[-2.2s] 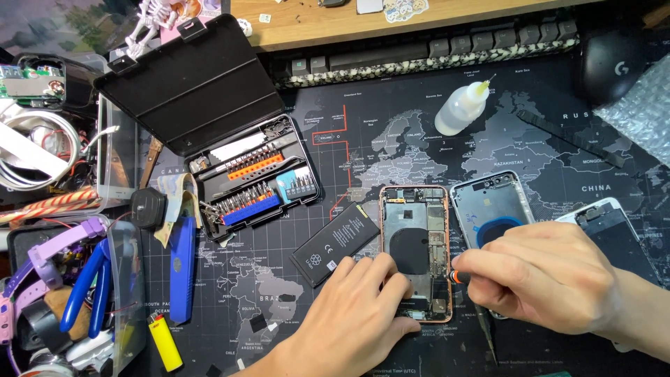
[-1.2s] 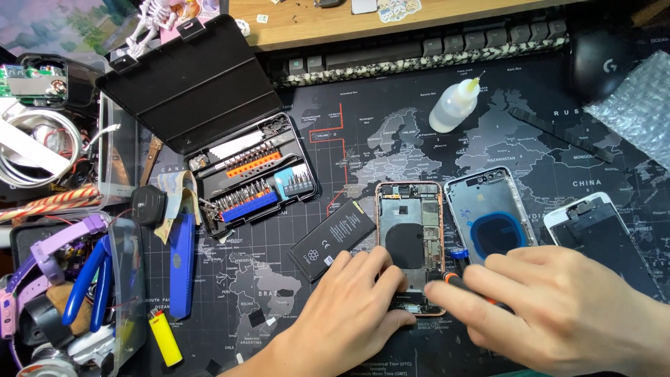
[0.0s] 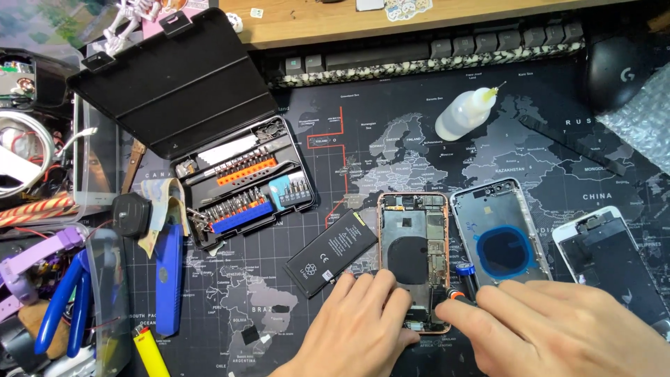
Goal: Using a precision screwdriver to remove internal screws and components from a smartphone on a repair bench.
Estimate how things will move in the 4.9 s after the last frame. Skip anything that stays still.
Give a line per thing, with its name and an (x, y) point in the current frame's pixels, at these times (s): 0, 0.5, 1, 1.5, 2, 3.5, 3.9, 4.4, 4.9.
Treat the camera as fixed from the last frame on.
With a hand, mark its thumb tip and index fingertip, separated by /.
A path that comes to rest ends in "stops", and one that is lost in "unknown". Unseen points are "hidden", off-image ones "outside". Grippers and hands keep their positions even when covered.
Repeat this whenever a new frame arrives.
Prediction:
orange and black precision screwdriver: (461, 298) (458, 296) (456, 293) (513, 296) (530, 307) hidden (463, 290) (459, 287) (469, 306)
left hand: (411, 340)/(395, 309) (407, 336)/(393, 314) (416, 322)/(395, 312) (441, 312)/(420, 293) (434, 313)/(429, 315) (438, 345)/(423, 330) (443, 327)/(442, 326) (439, 325)/(437, 320) (434, 330)/(409, 344)
right hand: (480, 323)/(452, 308) (483, 319)/(451, 284) (503, 312)/(456, 280) (524, 288)/(474, 261) (538, 306)/(490, 270) (507, 342)/(481, 323) (489, 300)/(473, 282) (487, 293)/(473, 284) (455, 333)/(440, 302)

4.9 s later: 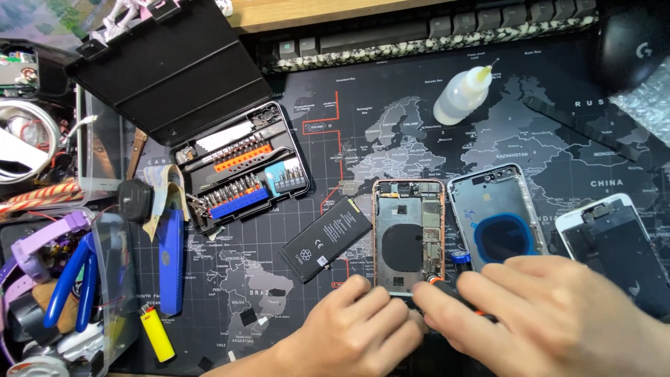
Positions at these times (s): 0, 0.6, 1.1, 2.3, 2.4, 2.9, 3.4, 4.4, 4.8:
orange and black precision screwdriver: (452, 294) (456, 296) (472, 304) (459, 301) (456, 312) (518, 316) (603, 272) (610, 234) (583, 222)
left hand: (418, 317)/(396, 330) (428, 316)/(386, 317) (428, 325)/(421, 290) (441, 337)/(419, 290) (442, 326)/(419, 290) (435, 320)/(412, 313) (489, 347)/(472, 337) (429, 334)/(434, 286) (432, 332)/(431, 276)
right hand: (436, 320)/(423, 290) (420, 348)/(422, 286) (441, 321)/(436, 293) (491, 301)/(466, 295) (493, 307)/(461, 306) (545, 313)/(511, 303) (610, 266)/(575, 262) (616, 220)/(588, 204) (599, 213)/(563, 188)

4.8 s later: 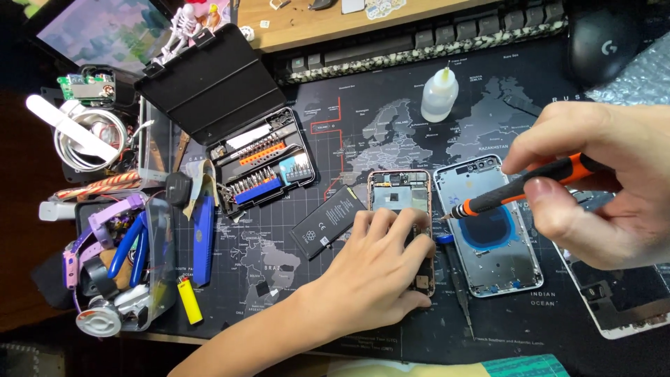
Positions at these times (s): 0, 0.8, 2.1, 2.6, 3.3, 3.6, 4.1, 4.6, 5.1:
orange and black precision screwdriver: (523, 185) (528, 184) (494, 200) (462, 236) (440, 283) (441, 284) (439, 291) (426, 282) (409, 273)
opened rose-gold phone chassis: (401, 231) (400, 235) (395, 237) (389, 239) (377, 237) (384, 234) stops
left hand: (424, 305)/(419, 251) (437, 293)/(396, 269) (396, 296)/(375, 286) (390, 316)/(348, 276) (381, 303)/(334, 258) (386, 305)/(344, 258) (389, 303)/(346, 257) (390, 299)/(346, 255) (385, 297)/(345, 255)
right hand: (536, 178)/(506, 158) (542, 168)/(518, 152) (497, 194)/(481, 176) (458, 258)/(445, 251) (448, 281)/(409, 257) (427, 288)/(410, 272) (454, 280)/(409, 270) (435, 291)/(411, 276) (411, 288)/(412, 275)

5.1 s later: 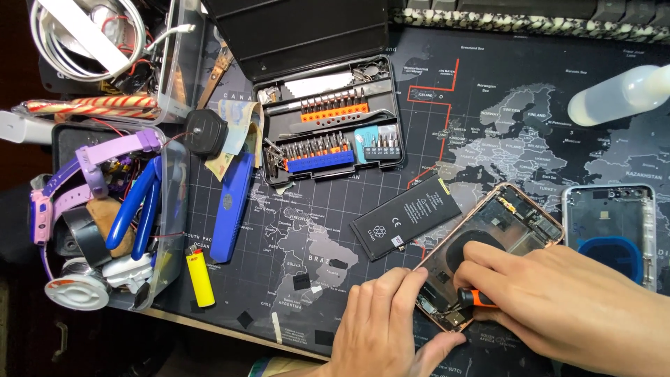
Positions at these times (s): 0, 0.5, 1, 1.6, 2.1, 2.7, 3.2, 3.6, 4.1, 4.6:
orange and black precision screwdriver: (474, 297) (469, 294) (468, 287) (459, 290) (610, 352) (517, 362) (514, 375) outside (460, 363) outside
opened rose-gold phone chassis: (486, 256) (484, 257) (486, 257) (483, 257) (481, 259) (480, 258) (479, 262) (480, 264) (481, 268) (485, 273)
left hand: (465, 332)/(420, 270) (462, 329)/(420, 270) (463, 331)/(422, 272) (462, 330)/(423, 273) (460, 339)/(421, 273) (462, 330)/(418, 274) (460, 337)/(417, 275) (451, 332)/(415, 276) (449, 338)/(416, 278) (452, 346)/(422, 282)
right hand: (477, 315)/(478, 300) (482, 318)/(483, 296) (485, 319)/(478, 291) (489, 288)/(476, 292) (557, 340)/(513, 301) (499, 370)/(497, 362) outside/(492, 367) outside outside/(452, 368) outside

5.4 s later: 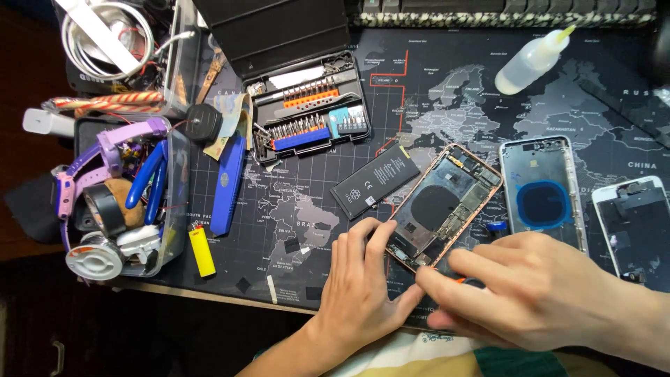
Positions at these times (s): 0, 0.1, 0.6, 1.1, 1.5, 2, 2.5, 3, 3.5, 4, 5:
orange and black precision screwdriver: (466, 282) (467, 283) (437, 282) (430, 262) (437, 271) (448, 283) (453, 282) (439, 266) (431, 270) hidden hidden
left hand: (419, 277)/(389, 224) (421, 277)/(389, 224) (426, 287)/(400, 237) (428, 281)/(414, 266) (424, 280)/(419, 254) (421, 280)/(413, 251) (427, 274)/(421, 274) (405, 261)/(405, 261) stops
right hand: (440, 314)/(423, 279) (451, 301)/(427, 278) (441, 294)/(432, 275) (436, 270)/(430, 258) (436, 278)/(418, 264) (458, 274)/(437, 260) (466, 274)/(448, 260) (449, 260)/(433, 247) (445, 266)/(433, 257) (442, 290)/(425, 279) (436, 309)/(437, 279)

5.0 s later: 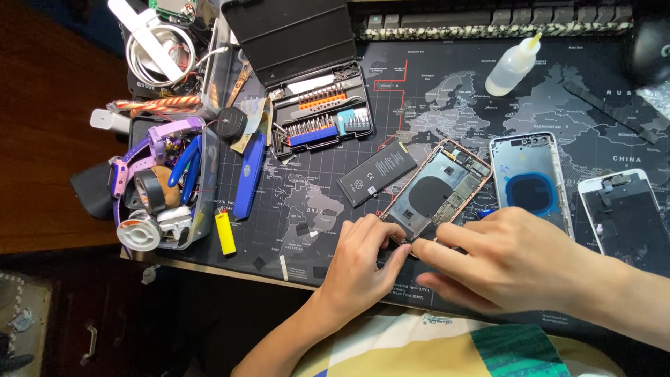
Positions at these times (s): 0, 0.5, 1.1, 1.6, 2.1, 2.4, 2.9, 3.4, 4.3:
orange and black precision screwdriver: hidden (440, 249) outside outside (601, 167) (470, 226) (435, 247) (439, 237) (447, 218)
opened rose-gold phone chassis: (435, 197) (434, 198) (449, 195) (449, 195) (438, 195) stops
left hand: (407, 244)/(401, 240) (422, 262)/(418, 240) (519, 236)/(510, 245) (504, 232)/(530, 230) (412, 249)/(411, 235) (409, 245)/(403, 241) (406, 243)/(401, 237) (407, 247)/(401, 226) (400, 250)/(402, 228)
right hand: (424, 278)/(426, 253) (451, 250)/(430, 239) outside/(669, 117) outside (589, 186)/(552, 190) (466, 241)/(454, 223) (453, 242)/(429, 229) (450, 233)/(412, 221) (449, 232)/(437, 227)

